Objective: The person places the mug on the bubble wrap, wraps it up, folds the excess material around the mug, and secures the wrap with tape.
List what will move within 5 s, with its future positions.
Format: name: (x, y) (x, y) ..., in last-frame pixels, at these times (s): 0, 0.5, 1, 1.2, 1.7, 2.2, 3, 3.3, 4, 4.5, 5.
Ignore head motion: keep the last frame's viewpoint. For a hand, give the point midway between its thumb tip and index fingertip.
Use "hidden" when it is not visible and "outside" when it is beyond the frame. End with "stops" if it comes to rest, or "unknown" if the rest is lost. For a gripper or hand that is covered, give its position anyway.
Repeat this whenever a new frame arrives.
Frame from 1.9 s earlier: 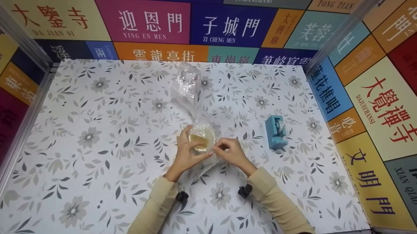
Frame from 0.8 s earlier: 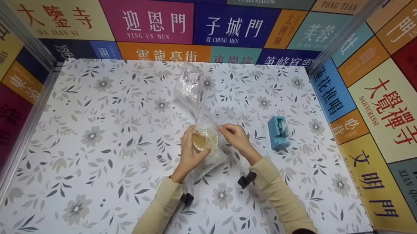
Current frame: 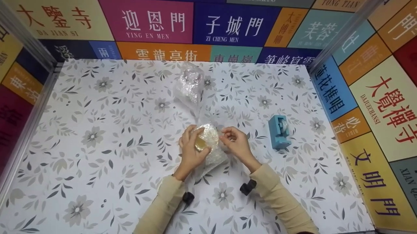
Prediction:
yellow mug in bubble wrap: (208, 144) (209, 143) (211, 139) stops
strip of clear tape: hidden hidden hidden hidden hidden hidden (279, 147) (277, 149) (274, 153) (267, 140) (255, 132)
left hand: (211, 135) (210, 134) (214, 129) stops
right hand: (225, 133) (268, 134) (291, 135) (290, 135) (290, 135) (293, 136) (285, 149) (283, 150) (278, 152) (269, 137) (258, 132)

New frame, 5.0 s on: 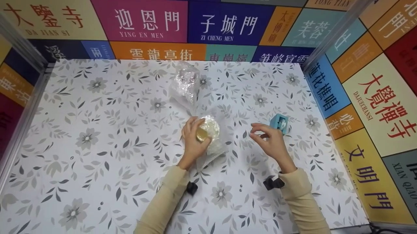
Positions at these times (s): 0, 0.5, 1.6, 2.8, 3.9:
strip of clear tape: (251, 130) (225, 134) (211, 130) (209, 124) (211, 122)
right hand: (255, 130) (230, 132) (217, 128) (215, 121) (215, 119)

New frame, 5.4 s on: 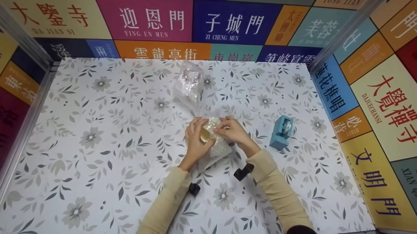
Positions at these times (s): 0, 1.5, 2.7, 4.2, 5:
yellow mug in bubble wrap: (213, 139) (212, 139) (213, 137) (223, 132) (233, 100)
left hand: (216, 126) (216, 126) (210, 125) (213, 122) (225, 87)
right hand: (221, 128) (219, 129) (223, 133) (240, 121) (249, 91)

